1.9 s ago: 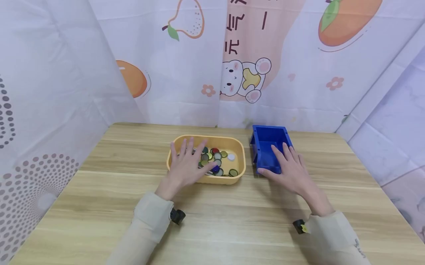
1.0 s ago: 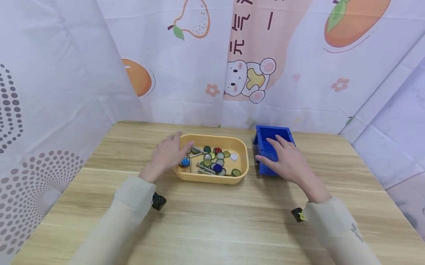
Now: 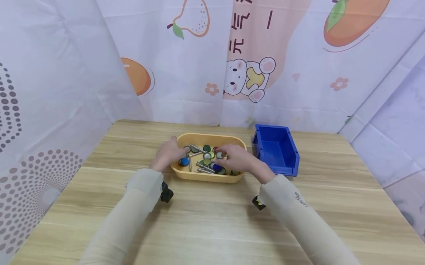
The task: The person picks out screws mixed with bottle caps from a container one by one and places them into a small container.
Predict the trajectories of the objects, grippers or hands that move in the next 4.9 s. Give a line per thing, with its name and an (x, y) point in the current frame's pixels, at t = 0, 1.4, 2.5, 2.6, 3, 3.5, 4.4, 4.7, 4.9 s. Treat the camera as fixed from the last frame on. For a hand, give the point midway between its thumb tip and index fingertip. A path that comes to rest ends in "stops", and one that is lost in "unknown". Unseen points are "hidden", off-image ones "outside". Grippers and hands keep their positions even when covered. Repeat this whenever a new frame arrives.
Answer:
long silver screw: hidden hidden hidden hidden (209, 167) (214, 153) (227, 141) (235, 136) (239, 136)
right hand: (219, 157) (211, 173) (215, 169) (214, 169) (216, 170) (219, 159) (230, 147) (240, 143) (245, 142)

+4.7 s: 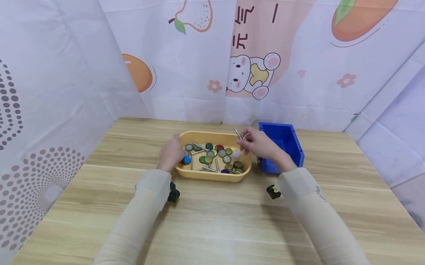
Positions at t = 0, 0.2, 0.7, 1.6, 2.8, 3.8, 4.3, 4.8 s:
long silver screw: (238, 135) (242, 134) (259, 131) (273, 136) (272, 160) stops
right hand: (243, 141) (248, 140) (264, 138) (280, 143) (268, 135) (221, 145) (205, 154) (205, 159)

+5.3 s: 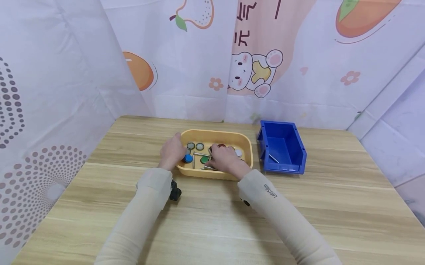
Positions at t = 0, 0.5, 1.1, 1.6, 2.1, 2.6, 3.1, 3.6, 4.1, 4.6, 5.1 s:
long silver screw: (211, 152) (209, 154) (209, 155) (210, 156) (213, 152) (215, 149) (222, 141) (240, 131) (262, 127) (273, 133) (275, 137)
right hand: (213, 161) (215, 160) (214, 161) (216, 161) (220, 158) (220, 156) (227, 149) (246, 138) (268, 134) (281, 139) (281, 142)

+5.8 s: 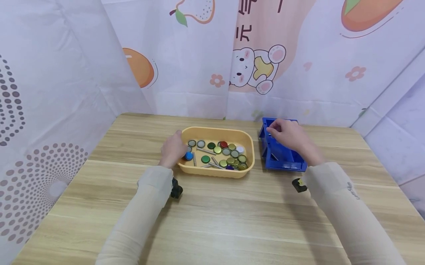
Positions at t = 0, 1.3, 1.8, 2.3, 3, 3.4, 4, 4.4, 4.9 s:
long silver screw: (215, 161) (215, 161) (215, 161) (214, 160) (211, 158) (211, 153) (217, 154) (218, 150) (220, 146)
right hand: (273, 131) (224, 157) (221, 168) (221, 168) (216, 160) (220, 157) (223, 159) (226, 156) (226, 152)

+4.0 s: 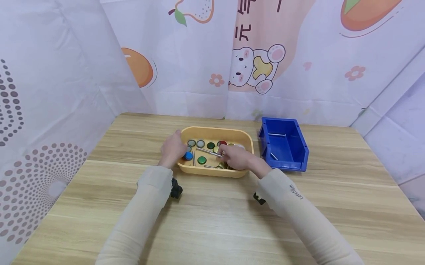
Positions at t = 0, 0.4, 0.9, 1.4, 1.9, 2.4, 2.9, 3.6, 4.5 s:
long silver screw: (216, 154) (217, 150) (219, 146) (224, 139) (243, 131) (266, 128) (274, 134) (276, 154) (276, 154)
right hand: (223, 159) (225, 155) (226, 152) (232, 144) (251, 136) (274, 135) (282, 140) (269, 127) (223, 150)

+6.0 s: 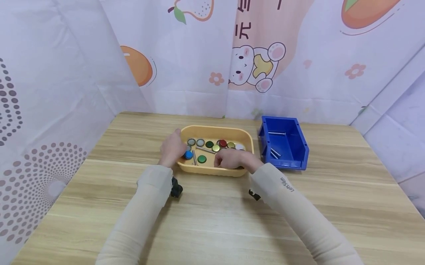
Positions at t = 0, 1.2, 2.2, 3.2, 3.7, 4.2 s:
long silver screw: hidden (211, 153) (216, 150) (223, 147) (232, 138) (249, 129)
right hand: (221, 168) (219, 160) (224, 155) (230, 151) (241, 143) (257, 135)

